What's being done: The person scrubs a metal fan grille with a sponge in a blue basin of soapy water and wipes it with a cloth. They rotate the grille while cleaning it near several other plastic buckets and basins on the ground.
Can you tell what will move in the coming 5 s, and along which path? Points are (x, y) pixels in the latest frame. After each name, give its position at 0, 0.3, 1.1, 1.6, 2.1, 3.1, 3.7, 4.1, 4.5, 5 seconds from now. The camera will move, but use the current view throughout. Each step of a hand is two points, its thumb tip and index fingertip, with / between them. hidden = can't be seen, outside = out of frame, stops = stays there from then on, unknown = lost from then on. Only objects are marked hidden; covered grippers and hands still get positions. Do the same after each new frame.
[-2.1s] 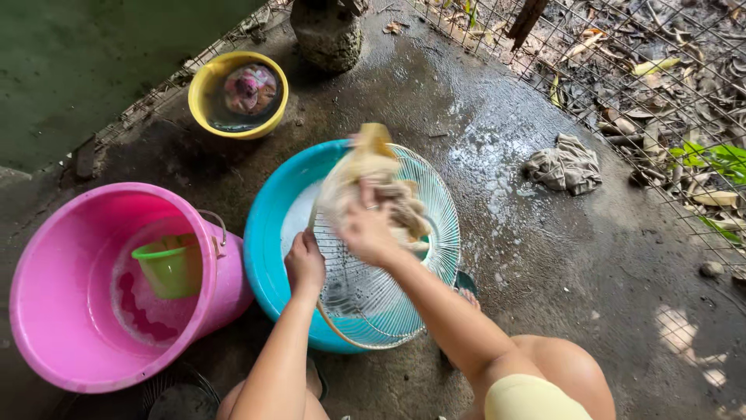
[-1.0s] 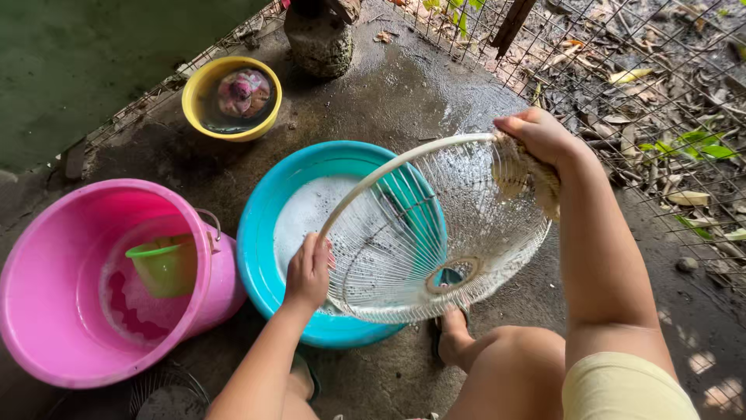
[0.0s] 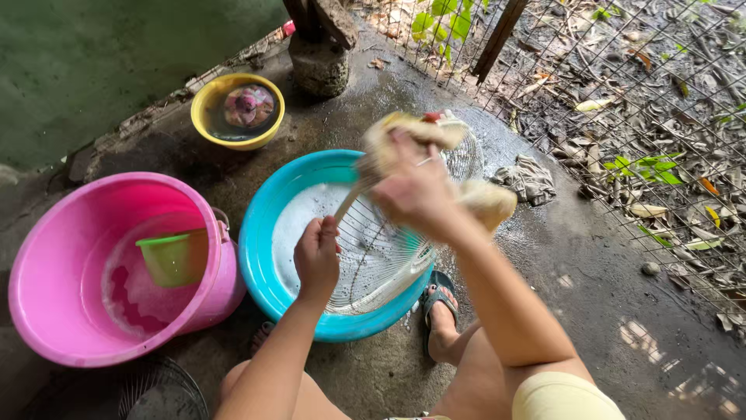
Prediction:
white wire fan grille: (394, 228) (371, 237) (390, 243) (373, 252) (360, 231) (348, 239) (331, 236) (324, 196) (369, 225) (362, 263)
beige-yellow washcloth: (431, 157) (421, 183) (498, 179) (385, 215) (374, 206) (374, 266) (400, 223) (387, 208) (467, 193) (416, 260)
left hand: (329, 217)/(337, 238) (334, 229)/(336, 245) (311, 216)/(323, 231) (316, 223)/(309, 242) (289, 212)/(292, 234) (266, 219)/(273, 241) (255, 222)/(265, 242) (275, 197)/(280, 217) (287, 213)/(296, 235) (294, 236)/(292, 252)
right hand: (382, 184)/(393, 146) (412, 156)/(430, 143) (505, 189)/(486, 185) (350, 217)/(364, 196) (334, 227)/(346, 203) (362, 292)/(349, 264) (381, 211)/(397, 202) (410, 173)/(409, 162) (480, 163)/(479, 149) (407, 229)/(441, 214)

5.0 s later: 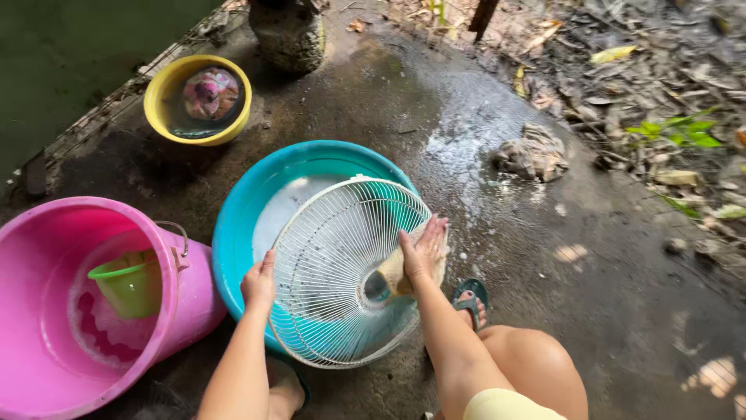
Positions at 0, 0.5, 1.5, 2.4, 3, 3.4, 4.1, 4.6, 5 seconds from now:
white wire fan grille: (352, 272) (360, 263) (400, 284) (357, 265) (354, 263) (350, 274) (340, 285) (349, 283) (350, 280)
beige-yellow washcloth: (410, 266) (359, 197) (395, 239) (348, 240) (358, 156) (343, 234) (363, 212) (353, 232) (415, 201)
left hand: (272, 253)/(274, 266) (261, 257)/(265, 272) (335, 236)/(329, 236) (277, 233)/(270, 256) (272, 242)/(265, 265) (274, 242)/(262, 268) (276, 243)/(266, 266) (279, 245)/(268, 269) (299, 242)/(286, 263)
right hand: (398, 231)/(435, 211) (315, 197)/(309, 178) (391, 185)/(400, 190) (318, 262)/(340, 231) (360, 144)/(361, 135) (354, 180)/(355, 177) (378, 140)/(368, 122) (310, 227)/(314, 200) (430, 181)/(420, 181)

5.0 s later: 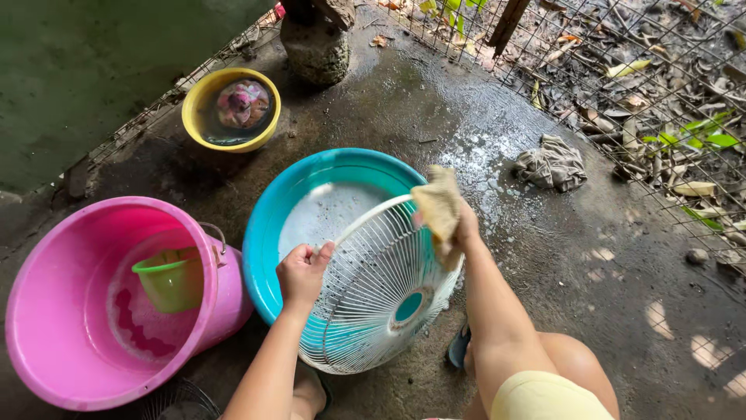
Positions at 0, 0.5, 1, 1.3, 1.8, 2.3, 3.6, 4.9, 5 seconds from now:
white wire fan grille: (378, 283) (443, 278) (393, 292) (382, 277) (385, 272) (392, 282) (484, 270) (451, 220) (453, 224)
beige-yellow washcloth: (438, 212) (514, 199) (453, 217) (433, 190) (439, 213) (433, 204) (588, 151) (561, 175) (539, 130)
left hand: (331, 244)/(317, 265) (371, 247)/(356, 253) (349, 233)/(334, 252) (332, 225)/(321, 247) (321, 221)/(310, 248) (338, 235)/(328, 256) (390, 248)/(381, 259) (356, 230)/(363, 235) (356, 229)/(363, 237)
right hand: (453, 193)/(443, 194) (506, 178)/(502, 179) (471, 207)/(471, 203) (420, 209)/(435, 188) (394, 233)/(412, 215) (431, 175)/(420, 176) (672, 169)/(637, 113) (576, 154)/(558, 151) (529, 157)/(525, 163)

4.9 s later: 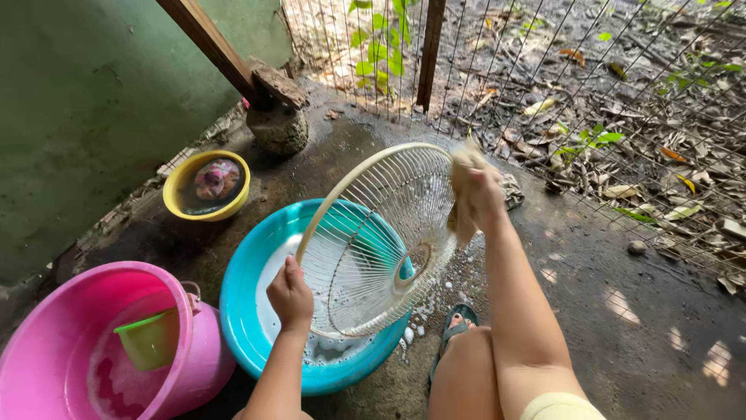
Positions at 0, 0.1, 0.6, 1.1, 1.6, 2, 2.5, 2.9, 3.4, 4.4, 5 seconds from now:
white wire fan grille: (375, 240) (378, 244) (390, 252) (381, 258) (399, 233) (419, 275) (328, 315) (325, 312) (331, 295) (448, 297) (387, 288)
beige-yellow washcloth: (466, 190) (432, 156) (426, 193) (473, 227) (515, 198) (417, 226) (346, 233) (364, 226) (359, 330) (516, 253) (387, 322)
left hand: (290, 260)/(302, 266) (290, 259)/(302, 269) (298, 269)/(310, 282) (278, 276)/(291, 288) (266, 292)/(284, 291) (320, 291)/(332, 296) (258, 289)/(269, 308) (264, 282)/(277, 302) (261, 268)/(274, 285) (392, 287)/(367, 289) (325, 292)/(304, 268)
right hand: (471, 171)/(458, 172) (430, 178)/(430, 184) (426, 160)/(423, 155) (458, 194)/(453, 201) (516, 168)/(495, 165) (403, 200)/(411, 196) (374, 195)/(365, 185) (331, 238)/(333, 228) (341, 380)/(335, 354) (500, 266)/(510, 254) (397, 286)/(393, 287)

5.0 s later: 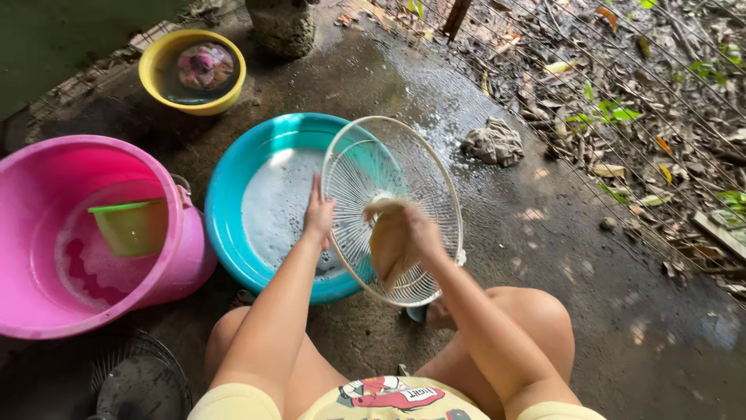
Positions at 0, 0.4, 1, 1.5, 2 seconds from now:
white wire fan grille: (393, 211) (393, 218) (361, 204) (353, 189) (357, 200)
beige-yellow washcloth: (392, 241) (398, 166) (342, 254) (398, 156) (331, 161)
left hand: (331, 203)/(313, 175) (340, 195)/(330, 171) (291, 181)/(284, 161) (288, 171)/(283, 150) (301, 175)/(296, 153)
right hand: (410, 209)/(402, 211) (391, 141)/(386, 141) (346, 302)/(336, 284) (389, 149)/(394, 147) (341, 166)/(333, 156)

